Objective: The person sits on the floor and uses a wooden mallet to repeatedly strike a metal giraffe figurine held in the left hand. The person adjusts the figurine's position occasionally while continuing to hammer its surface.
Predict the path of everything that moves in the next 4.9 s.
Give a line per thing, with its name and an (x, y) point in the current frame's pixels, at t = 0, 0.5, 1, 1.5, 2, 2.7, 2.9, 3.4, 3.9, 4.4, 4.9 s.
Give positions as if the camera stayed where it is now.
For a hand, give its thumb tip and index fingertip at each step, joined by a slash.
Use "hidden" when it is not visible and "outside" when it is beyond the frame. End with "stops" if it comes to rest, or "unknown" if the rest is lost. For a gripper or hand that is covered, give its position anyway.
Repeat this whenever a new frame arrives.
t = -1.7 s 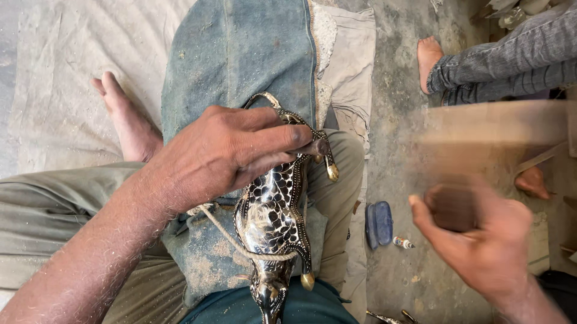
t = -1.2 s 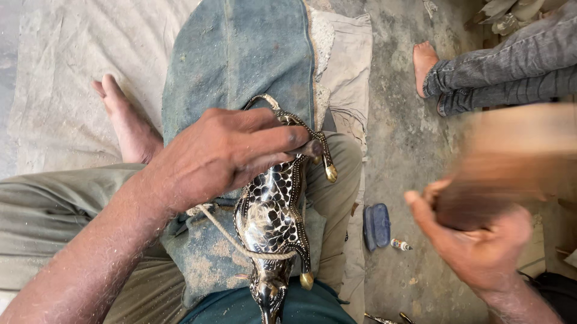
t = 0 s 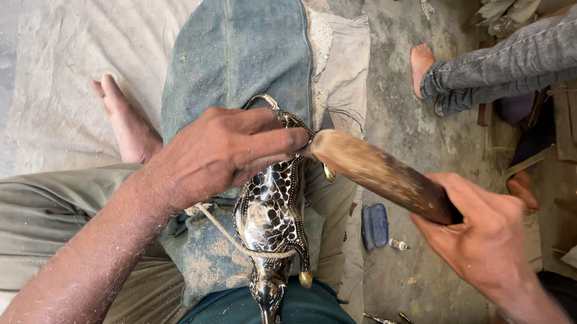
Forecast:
wooden mallet stick: (388, 176) (509, 199) (511, 197) (470, 146) (361, 179) (504, 108) (540, 53) (335, 18) (377, 11) (411, 5) (307, 36)
small metal chisel: (305, 150) (304, 152) (301, 135) (280, 151) (216, 135) (252, 117) (260, 111) (273, 118) (275, 116) (279, 115) (283, 115)
patterned metal giraffe figurine: (270, 205) (271, 207) (269, 207) (273, 202) (273, 202) (284, 197) (286, 197) (291, 199) (292, 199) stops
left hand: (295, 164)/(308, 139) (292, 164)/(303, 137) (290, 156)/(300, 122) (290, 169)/(296, 141) (233, 162)/(219, 134) (275, 137)/(250, 108) (284, 137)/(259, 101) (292, 142)/(270, 102) (294, 145)/(271, 105) stops
right hand: (410, 210)/(423, 187) (427, 201)/(447, 192) (444, 191)/(475, 179) (405, 195)/(423, 181) (340, 190)/(348, 185) (415, 179)/(424, 144) (445, 119)/(460, 94) (440, 61)/(414, 19) (382, 44)/outside (391, 55)/(376, 23) (406, 59)/(393, 23)

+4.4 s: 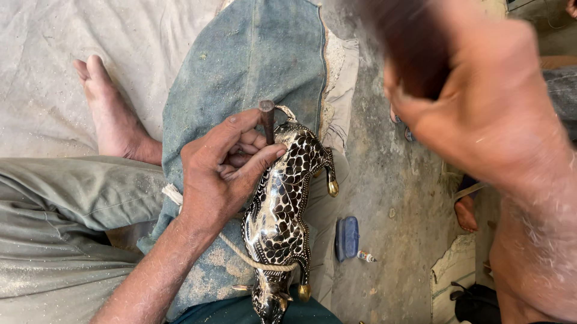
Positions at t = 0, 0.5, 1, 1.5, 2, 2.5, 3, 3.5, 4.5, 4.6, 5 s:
wooden mallet stick: (410, 40) (310, 50) (444, 44) (315, 59) (307, 71) (373, 65) (318, 202) (268, 191) (286, 205) (285, 205) (284, 211)
small metal chisel: (269, 121) (273, 122) (277, 122) (278, 121) (280, 119) (225, 119) (229, 215) (215, 185) (185, 120) (186, 116) (195, 118)
patterned metal giraffe figurine: (279, 207) (281, 208) (281, 208) (281, 208) (282, 207) (274, 203) (274, 203) (274, 203) (204, 212) (204, 213) (201, 217)
left hand: (281, 154)/(265, 112) (282, 155)/(266, 110) (283, 152)/(271, 111) (285, 151)/(274, 110) (285, 151)/(275, 112) (250, 145)/(223, 107) (247, 236)/(229, 206) (264, 250)/(264, 233) (193, 155)/(189, 130) (195, 152)/(191, 127) (199, 150)/(195, 128)
right hand: (386, 81)/(379, 51) (397, 87)/(392, 53) (386, 64)/(387, 24) (402, 84)/(391, 48) (408, 90)/(388, 75) (357, 132)/(360, 100) (293, 220)/(301, 200) (239, 195)/(250, 184) (261, 222)/(266, 210) (260, 223)/(266, 211) (258, 230)/(264, 217)

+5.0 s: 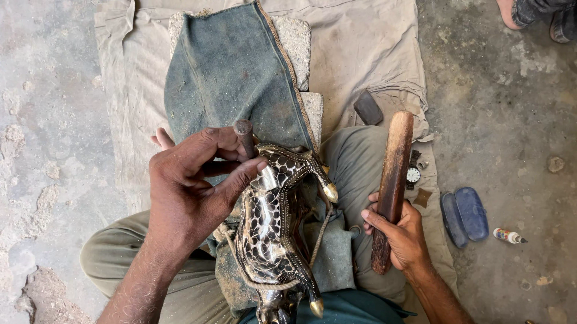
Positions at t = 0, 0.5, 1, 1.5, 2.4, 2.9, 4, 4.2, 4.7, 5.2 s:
wooden mallet stick: (392, 189) (473, 150) (414, 100) (435, 97) (462, 99) (459, 93) (404, 89) (392, 85) (421, 98) (374, 116)
small metal chisel: (246, 140) (281, 125) (292, 132) (302, 137) (299, 132) (298, 129) (286, 121) stops
patterned metal giraffe figurine: (269, 223) (268, 232) (264, 233) stops
left hand: (259, 165)/(248, 147) (283, 164)/(280, 122) (289, 165)/(294, 121) (292, 168)/(304, 124) (292, 163)/(302, 124) (289, 160)/(298, 118) (279, 158)/(282, 114) (280, 157)/(285, 114) (279, 160)/(287, 121) (279, 160)/(284, 115)
right hand: (367, 214)/(372, 199) (402, 223)/(407, 178) (412, 169)/(415, 144) (419, 165)/(416, 135) (422, 164)/(424, 136) (422, 163)/(422, 139) (414, 152)/(413, 130) (411, 152)/(405, 128) (405, 150)/(405, 128) (417, 149)/(414, 132)

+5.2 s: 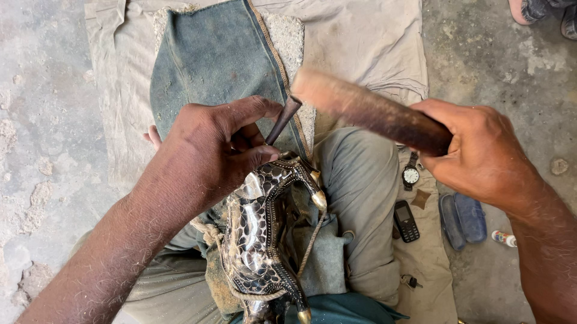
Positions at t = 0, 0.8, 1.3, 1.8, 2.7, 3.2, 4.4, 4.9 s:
wooden mallet stick: (374, 112) (372, 100) (371, 99) (403, 68) (448, 67) (452, 75) (475, 104) (437, 96)
right hand: (417, 148)/(415, 130) (407, 144)/(399, 113) (410, 150)/(403, 124) (415, 133)/(409, 103) (415, 126)/(410, 96) (419, 135)/(419, 105) (428, 144)/(446, 94) (409, 162)/(414, 110)

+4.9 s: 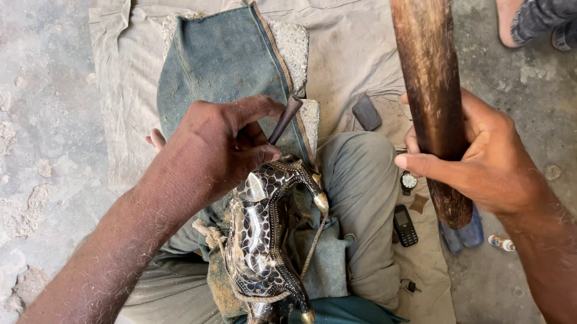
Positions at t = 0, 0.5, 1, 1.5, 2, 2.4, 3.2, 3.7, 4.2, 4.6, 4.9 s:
wooden mallet stick: (435, 103) (434, 99) (386, 135) (384, 195) (418, 120) (451, 136) (388, 212) (371, 222) (404, 192) (433, 177) (393, 187)
small metal chisel: (285, 121) (290, 120) (293, 128) (235, 125) (276, 127) (287, 122) (314, 175) (311, 177) (301, 150) (305, 157) (305, 157)
patterned metal giraffe figurine: (259, 234) (260, 235) (259, 235) (254, 230) (250, 236) (250, 237) (251, 245) stops
left hand: (278, 159)/(285, 112) (277, 155)/(286, 115) (291, 149)/(300, 119) (244, 155)/(235, 139) (271, 156)/(271, 129) (276, 145)/(284, 118) (294, 191)/(327, 166) (297, 176)/(329, 171) (287, 179)/(308, 146) (291, 181)/(309, 149) (291, 181)/(315, 153)
right hand: (407, 167)/(412, 116) (415, 164)/(415, 119) (408, 184)/(413, 127) (369, 212)/(371, 191) (398, 188)/(409, 144) (403, 200)/(413, 151) (360, 251)/(380, 229) (356, 253)/(371, 244) (376, 243)/(386, 221) (385, 234)/(403, 214) (385, 233)/(401, 212)

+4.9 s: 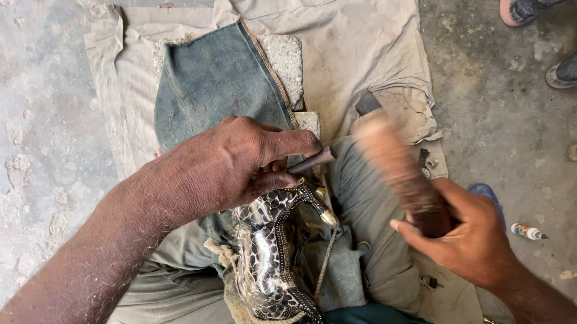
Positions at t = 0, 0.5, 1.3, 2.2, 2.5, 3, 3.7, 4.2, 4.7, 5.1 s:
wooden mallet stick: (406, 180) (504, 181) (382, 215) (426, 57) (401, 52) (439, 75) (342, 85) (394, 76) (372, 165) (380, 148)
small metal chisel: (311, 162) (316, 165) (243, 229) (263, 125) (266, 127) (256, 133) (248, 135) (174, 165) (148, 199) (170, 224)
patterned metal giraffe figurine: (266, 252) (267, 254) (268, 232) (254, 244) (254, 247) (256, 253) (256, 247) (271, 241) stops
left hand: (300, 188)/(321, 157) (294, 192)/(322, 160) (260, 249)/(252, 234) (274, 160)/(263, 123) (272, 161)/(264, 126) (273, 166)/(259, 139) (270, 165)/(242, 152) (218, 164)/(194, 159) (174, 201)/(158, 198) (185, 226)/(170, 219)
right hand: (401, 227)/(416, 204) (412, 216)/(427, 206) (366, 237)/(371, 220) (423, 107)/(426, 52) (408, 111)/(391, 64) (397, 115)/(404, 54) (412, 99)/(389, 58) (439, 126)/(444, 96) (370, 207)/(375, 185) (383, 190)/(383, 170)

